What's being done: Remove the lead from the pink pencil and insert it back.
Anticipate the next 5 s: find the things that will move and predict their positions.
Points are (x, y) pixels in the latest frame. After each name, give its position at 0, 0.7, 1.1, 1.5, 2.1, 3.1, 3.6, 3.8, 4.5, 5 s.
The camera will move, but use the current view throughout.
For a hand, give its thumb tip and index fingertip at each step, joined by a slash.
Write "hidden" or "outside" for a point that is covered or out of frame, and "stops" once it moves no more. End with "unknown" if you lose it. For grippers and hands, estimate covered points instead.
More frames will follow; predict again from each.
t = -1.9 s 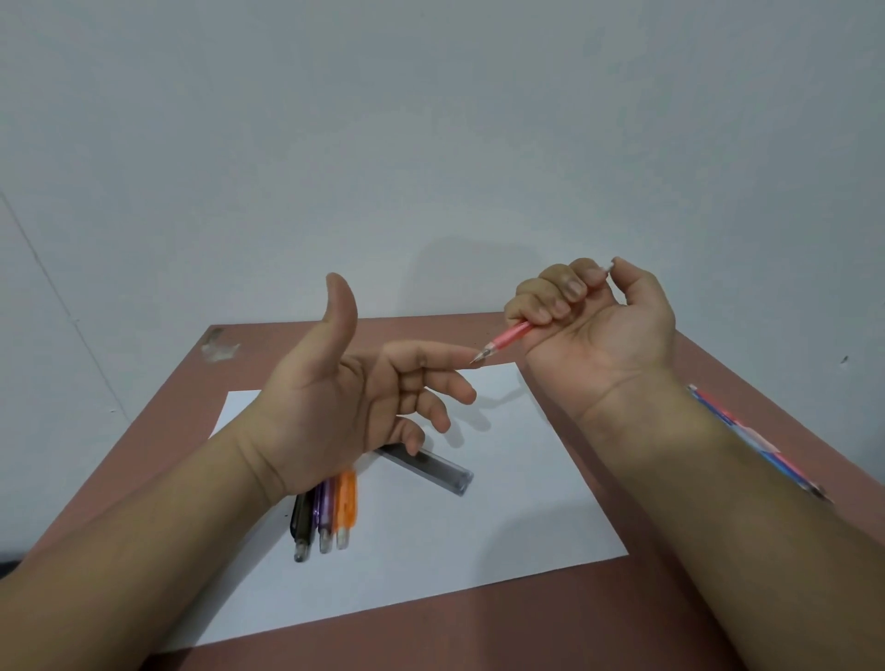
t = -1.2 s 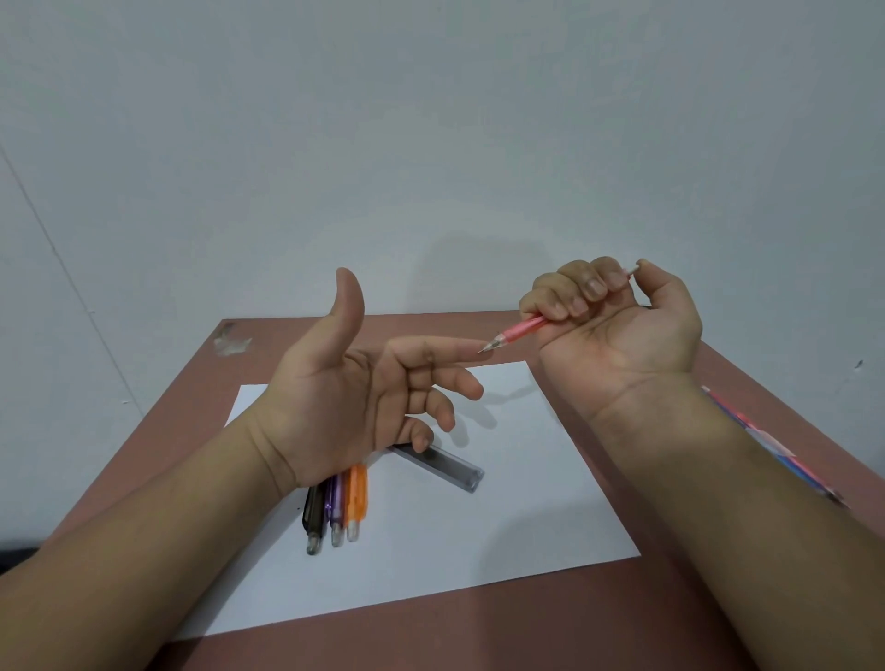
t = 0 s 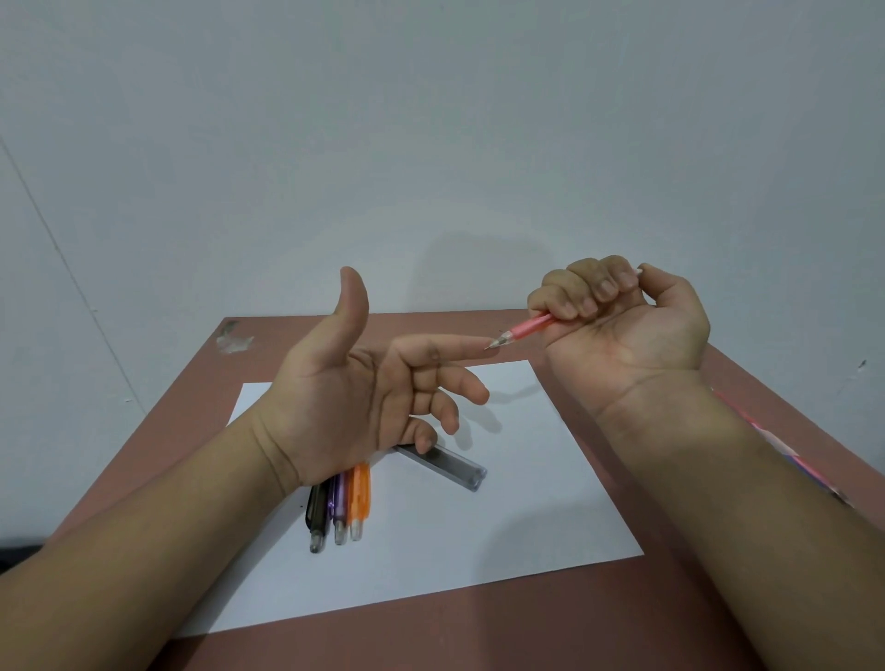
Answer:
pink mechanical pencil: (563, 310) (566, 307) (567, 307) (568, 308) (558, 313) (512, 306) (483, 315) (560, 331) (703, 436) (706, 439)
left hand: (364, 274)/(497, 358) (365, 274)/(496, 359) (365, 273)/(497, 357) (382, 279)/(494, 355) (470, 363)/(484, 360) (452, 357)/(454, 372) (487, 391)/(479, 385) (526, 408)/(522, 379) (736, 503)/(704, 462) (727, 487)/(704, 446)
right hand: (624, 268)/(625, 291) (628, 266)/(628, 289) (632, 263)/(625, 291) (626, 272)/(628, 292) (616, 271)/(620, 294) (533, 263)/(504, 273) (482, 314)/(483, 293) (574, 327)/(550, 308) (726, 448)/(715, 450) (732, 441)/(712, 437)

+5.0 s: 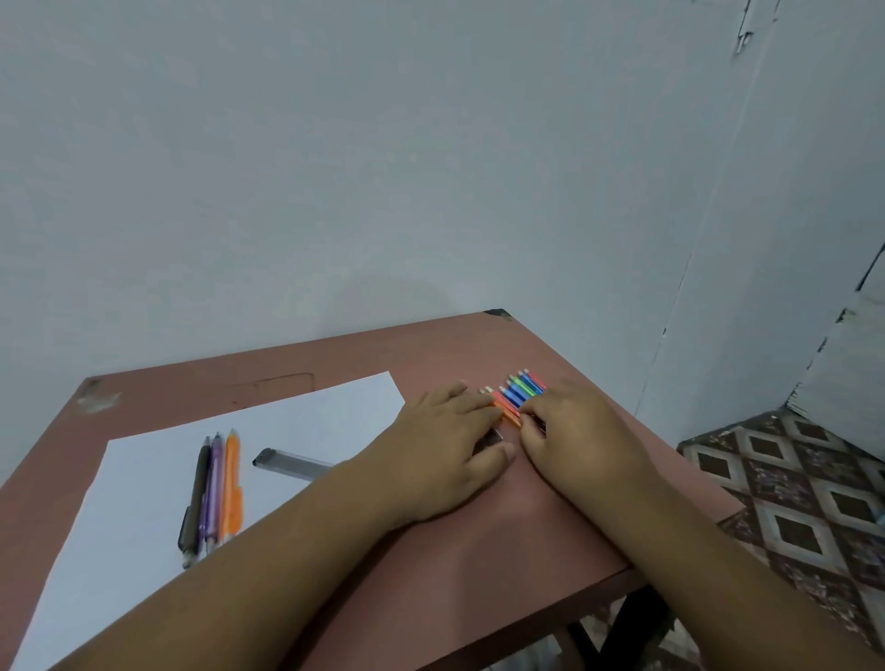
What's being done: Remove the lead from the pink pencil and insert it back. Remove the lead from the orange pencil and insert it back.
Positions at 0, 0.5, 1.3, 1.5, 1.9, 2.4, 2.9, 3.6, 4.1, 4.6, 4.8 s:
orange mechanical pencil: (231, 487) (195, 500) (140, 520) (144, 524) (101, 404) (150, 343) (150, 360) (174, 376) (192, 380) (212, 380) (204, 378)
small clear pencil cap: hidden hidden (213, 555) (229, 559) (223, 441) (216, 305) (253, 336) (302, 389) stops
tiny pencil eraser: hidden hidden hidden hidden hidden hidden (225, 322) (235, 335) (256, 346) (264, 352) (294, 374)
left hand: (509, 441)/(505, 415) (321, 466)/(327, 417) (100, 576)/(133, 471) (120, 571)/(145, 466) (200, 421)/(202, 365) (200, 364)/(212, 369) (158, 381)/(179, 379) (168, 398)/(192, 396) (197, 396)/(215, 401) (191, 398)/(211, 406) (185, 398)/(214, 396)
right hand: (521, 408)/(516, 407) (414, 423)/(412, 426) (232, 499)/(213, 512) (233, 504)/(224, 514) (223, 372)/(195, 365) (238, 309)/(228, 304) (274, 335)/(265, 334) (308, 387)/(305, 385) (271, 355)/(262, 339) (280, 341)/(274, 349) (301, 363)/(298, 371)

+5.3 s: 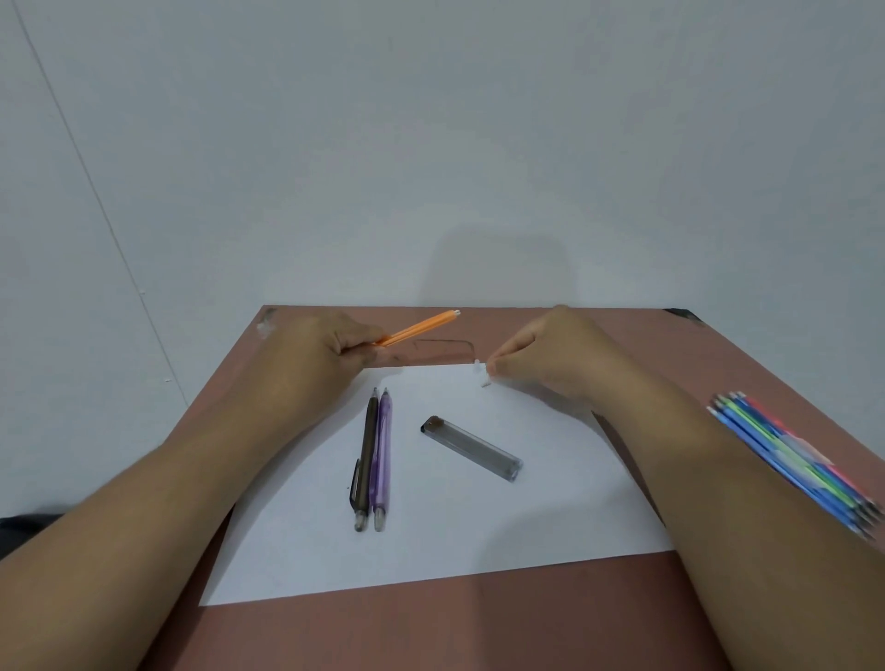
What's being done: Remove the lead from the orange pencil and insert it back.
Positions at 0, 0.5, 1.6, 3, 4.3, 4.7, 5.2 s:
orange mechanical pencil: (409, 332) (430, 330) (452, 358) (466, 354) stops
clear lead case with black lid: (472, 448) (472, 448) (472, 448) (468, 366) (453, 362) (451, 360) (443, 338)
left hand: (371, 349)/(395, 350) (392, 337)/(408, 318) (386, 355)/(415, 345) (378, 340)/(392, 345) (411, 313)/(421, 318) (407, 299)/(418, 312) (398, 291)/(409, 298)
right hand: (491, 365)/(491, 366) (483, 313)/(482, 321) (501, 340)/(498, 353) (456, 360)/(455, 332) (439, 353)/(441, 329) (441, 353)/(442, 330) (437, 369)/(426, 334)

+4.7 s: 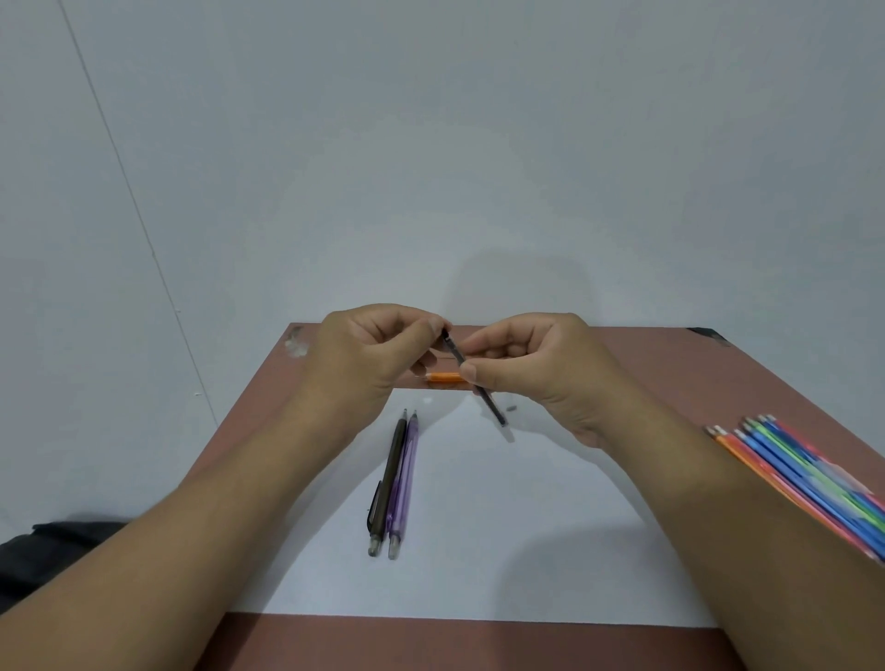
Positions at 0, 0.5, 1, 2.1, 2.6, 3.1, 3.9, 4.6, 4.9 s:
clear lead case with black lid: (476, 380) (467, 359) (503, 341) (503, 334) (502, 334) (503, 334) (505, 333) (498, 341) (500, 339)
left hand: (434, 321)/(443, 333) (425, 314)/(435, 320) (440, 349)/(460, 343) (423, 327)/(472, 375) (423, 321)/(472, 370) stops
right hand: (466, 374)/(467, 351) (462, 390)/(452, 355) (520, 355)/(477, 334) (519, 342)/(466, 282) (514, 338)/(458, 292) (520, 341)/(466, 264) (518, 338)/(469, 256) (511, 346)/(448, 313) (518, 343)/(457, 281)

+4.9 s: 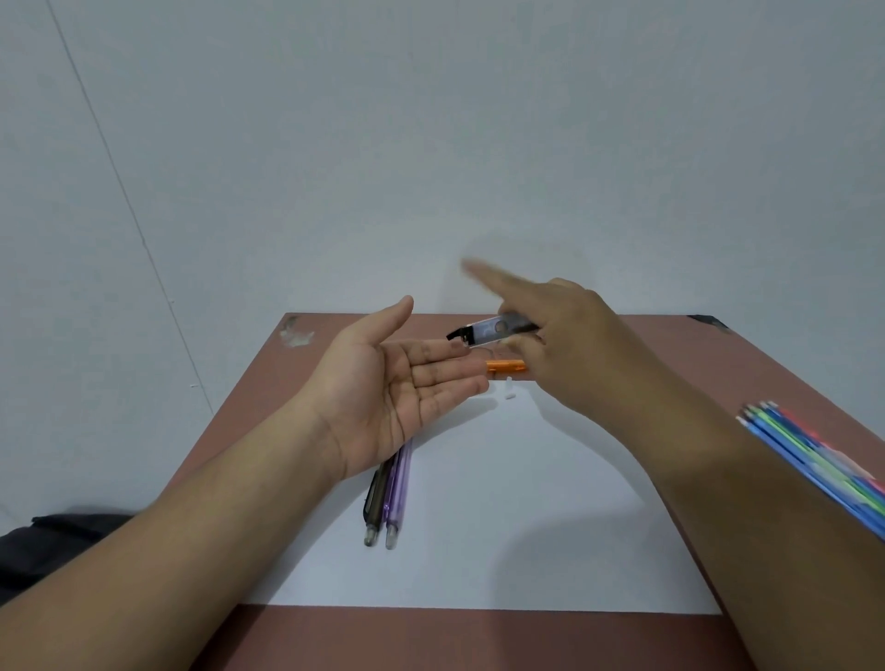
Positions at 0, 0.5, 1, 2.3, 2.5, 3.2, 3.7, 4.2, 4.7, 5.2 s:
clear lead case with black lid: (499, 327) (501, 324) (500, 323) (498, 326) (496, 327) (507, 320) (521, 313) (517, 311) (508, 323) (498, 330)
thin pencil lead: hidden hidden hidden hidden hidden (448, 335) (424, 314) (411, 305) (416, 312) (415, 312)
left hand: (415, 306)/(467, 358) (416, 305)/(469, 357) (417, 305)/(470, 357) (454, 340)/(453, 356) (450, 340)/(451, 355) (422, 334)/(430, 348) (394, 314)/(394, 329) (366, 313)/(375, 324) (376, 313)/(381, 325) (376, 313)/(384, 325)
right hand: (518, 330)/(454, 267) (518, 324)/(471, 234) (516, 328)/(464, 241) (515, 332)/(469, 274) (514, 336)/(466, 277) (518, 331)/(480, 286) (529, 326)/(493, 301) (505, 306)/(506, 289) (496, 326)/(505, 285) (488, 327)/(497, 276)

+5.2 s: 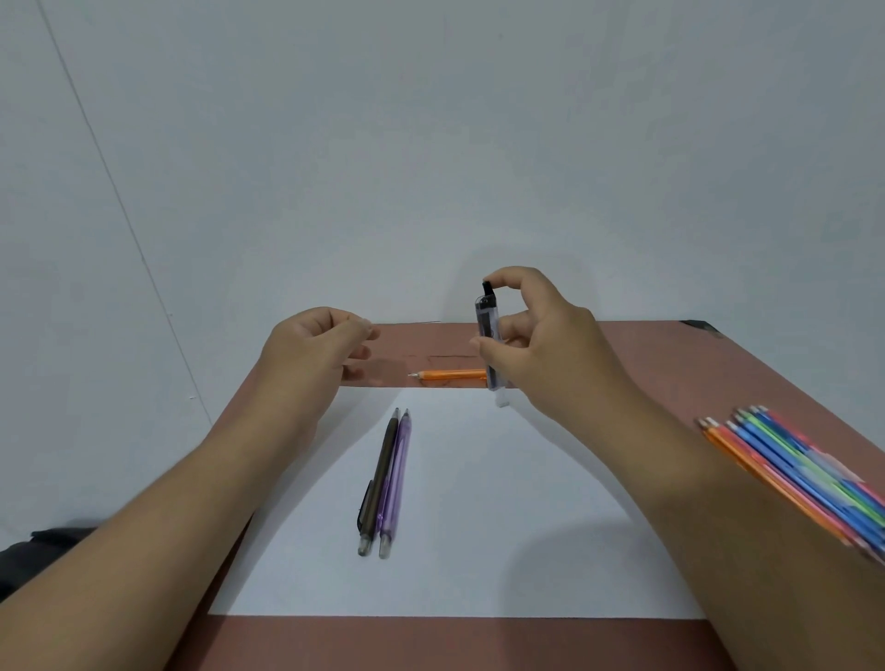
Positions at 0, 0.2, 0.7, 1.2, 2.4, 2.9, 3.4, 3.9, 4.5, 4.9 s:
orange mechanical pencil: (466, 375) (466, 375) (466, 375) (466, 375) (483, 373) (449, 337) (432, 338) stops
clear lead case with black lid: (489, 339) (486, 342) (485, 456) (484, 464) stops
thin pencil lead: (407, 322) (406, 324) (420, 337) (450, 356) (485, 312) (505, 277) (456, 320) (449, 323) (450, 330) (454, 330)
left hand: (369, 324)/(377, 335) (367, 322)/(374, 334) (389, 328)/(389, 344) (431, 349)/(432, 359) (468, 359)/(463, 347) (430, 340)/(431, 339) stops
right hand: (478, 336)/(486, 286) (476, 335)/(479, 288) (465, 471)/(422, 428) (467, 360)/(462, 362) (504, 321)/(498, 326) (518, 299)/(514, 302) (475, 320)/(479, 318) (467, 328)/(467, 323) (470, 332)/(468, 328) (478, 328)/(474, 327)

